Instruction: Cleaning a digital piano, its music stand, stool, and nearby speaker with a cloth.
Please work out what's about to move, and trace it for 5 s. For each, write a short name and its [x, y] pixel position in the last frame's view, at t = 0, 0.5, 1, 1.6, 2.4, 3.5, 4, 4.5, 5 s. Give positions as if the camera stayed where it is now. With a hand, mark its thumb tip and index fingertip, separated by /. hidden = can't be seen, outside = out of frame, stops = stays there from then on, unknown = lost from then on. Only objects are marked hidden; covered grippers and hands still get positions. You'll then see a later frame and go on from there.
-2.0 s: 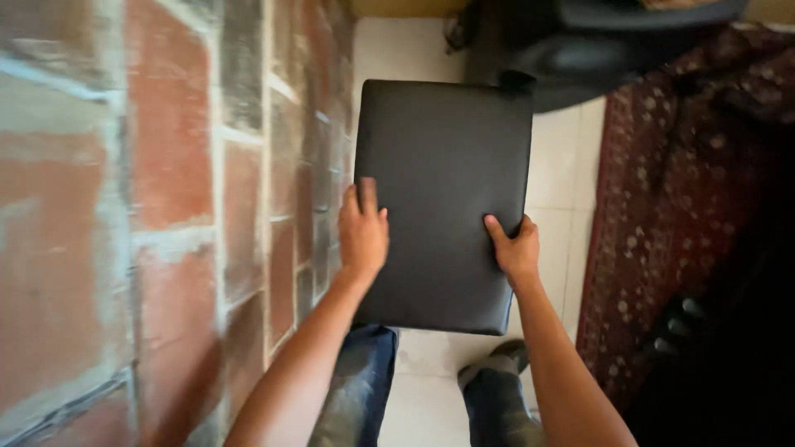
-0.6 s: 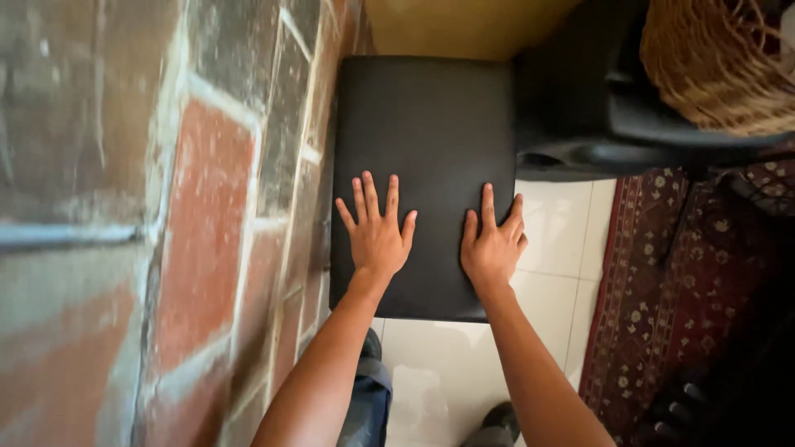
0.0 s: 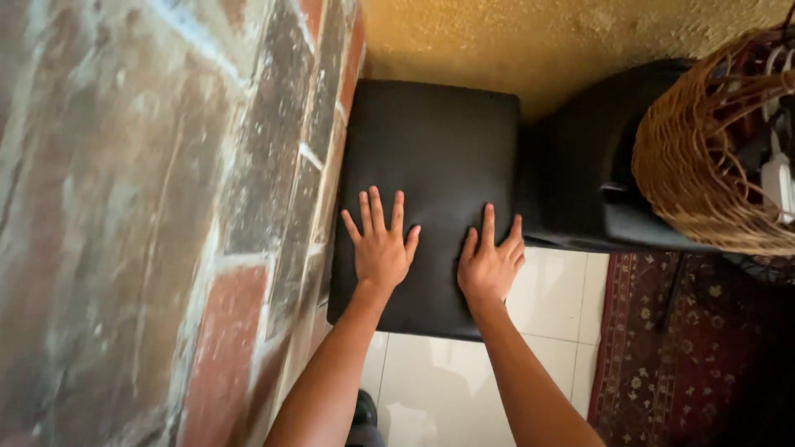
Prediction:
black padded stool: [429, 205] [425, 167] [431, 158] stops
left hand: [418, 228]/[398, 191] [416, 187]/[398, 148] [417, 183]/[398, 144] [496, 215]/[478, 173] unknown
right hand: [471, 231]/[491, 205] [471, 192]/[487, 166] [473, 187]/[489, 161] [550, 216]/[557, 181] unknown

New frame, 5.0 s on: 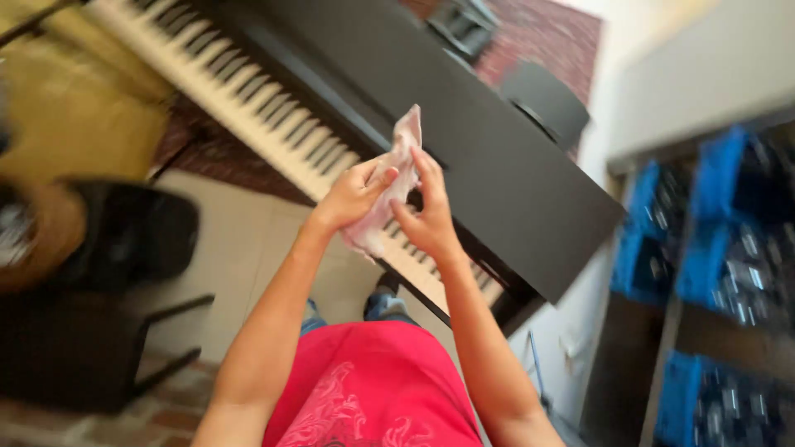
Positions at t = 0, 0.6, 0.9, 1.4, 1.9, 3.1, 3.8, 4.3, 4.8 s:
pale pink cloth: [388, 186] [50, 295] outside outside outside outside [31, 351] [58, 335] [36, 335]
left hand: [395, 171]/[402, 162] outside outside outside outside outside [39, 368]/[20, 386] [39, 375]/[25, 391] [30, 395]/[38, 401]
right hand: [395, 206]/[412, 152] [44, 265]/[27, 256] outside outside outside outside [28, 335]/outside [53, 366]/[17, 357] [52, 361]/[25, 356]

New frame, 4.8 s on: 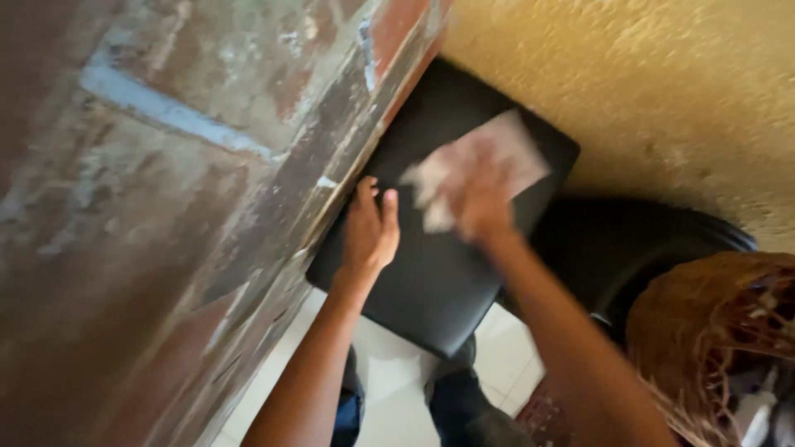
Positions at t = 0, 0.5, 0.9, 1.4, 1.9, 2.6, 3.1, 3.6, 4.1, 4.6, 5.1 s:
pale pink cloth: [478, 169] [485, 133] [435, 262] [383, 274] [405, 286] [449, 183] [484, 164] [456, 296] outside hidden hidden
left hand: [390, 191]/[372, 178] [390, 211]/[380, 203] [352, 274]/[349, 261] [313, 301]/[316, 293] [363, 302]/[362, 297] [394, 195]/[396, 190] [418, 183]/[417, 184] [402, 305]/[400, 301] outside unknown
right hand: [430, 203]/[453, 158] [450, 152]/[453, 111] [406, 307]/[393, 261] [349, 317]/[342, 272] [361, 317]/[368, 282] [410, 202]/[430, 152] [451, 167]/[481, 128] [439, 305]/[442, 277] outside unknown

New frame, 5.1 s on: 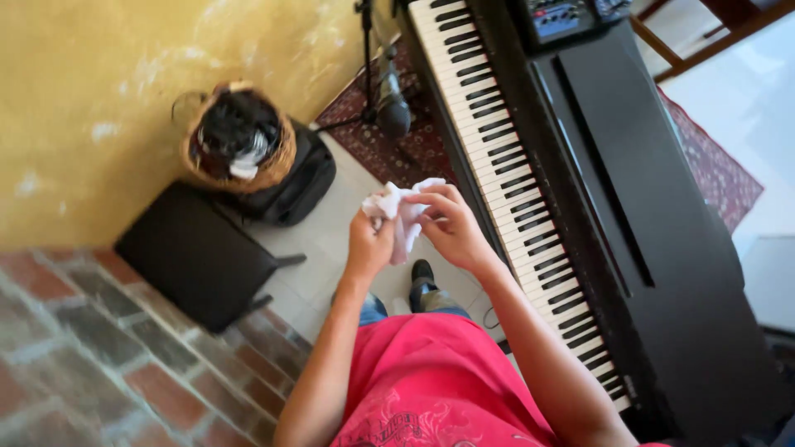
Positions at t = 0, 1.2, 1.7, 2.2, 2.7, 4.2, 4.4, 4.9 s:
pale pink cloth: [402, 214] [490, 348] [550, 437] outside outside outside outside outside
left hand: [393, 212]/[393, 198] [480, 292]/[497, 302] [576, 411]/[562, 402] outside outside outside outside outside
right hand: [426, 224]/[410, 199] [524, 386]/[524, 373] outside outside outside outside outside outside

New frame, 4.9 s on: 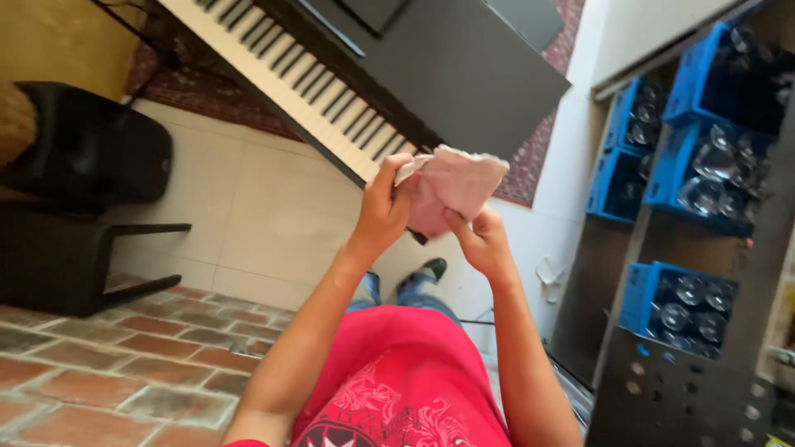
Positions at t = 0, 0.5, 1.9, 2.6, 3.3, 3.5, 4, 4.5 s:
pale pink cloth: [450, 186] [353, 188] [301, 185] [404, 165] [481, 112] [492, 103] stops
left hand: [411, 175]/[413, 162] [306, 195]/[284, 162] [188, 201]/[186, 186] [362, 133]/[361, 132] [440, 105]/[442, 96] [377, 142]/[376, 132] [145, 270]/[137, 264] [21, 311]/[7, 308]
right hand: [448, 216]/[443, 205] [334, 212]/[343, 176] [281, 190]/[296, 180] [425, 136]/[430, 124] [520, 75]/[519, 61] [448, 101]/[435, 84] [193, 224]/[159, 201] [71, 244]/[36, 231]

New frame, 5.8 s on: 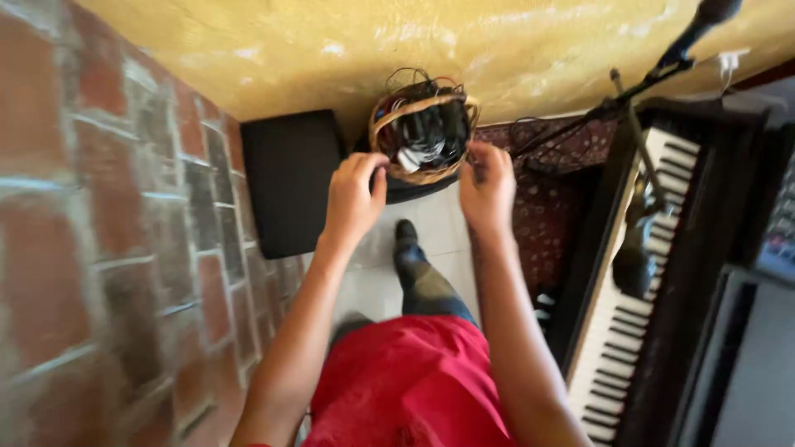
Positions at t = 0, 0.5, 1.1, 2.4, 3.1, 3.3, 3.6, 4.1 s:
wicker basket of cables: [422, 133] [422, 133] [419, 136] [277, 142] stops
left hand: [382, 171]/[384, 163] [409, 98]/[408, 72] [404, 119]/[403, 118] [239, 134]/[241, 132] [255, 148]/[234, 127] [264, 150]/[257, 137] [282, 129]/[277, 112] [406, 168]/[409, 148]
right hand: [466, 165]/[472, 147] [459, 94]/[462, 66] [444, 111]/[448, 102] [278, 132]/[287, 130] [284, 132]/[282, 111] [303, 136]/[306, 120] [331, 126]/[331, 109] [452, 175]/[455, 161]

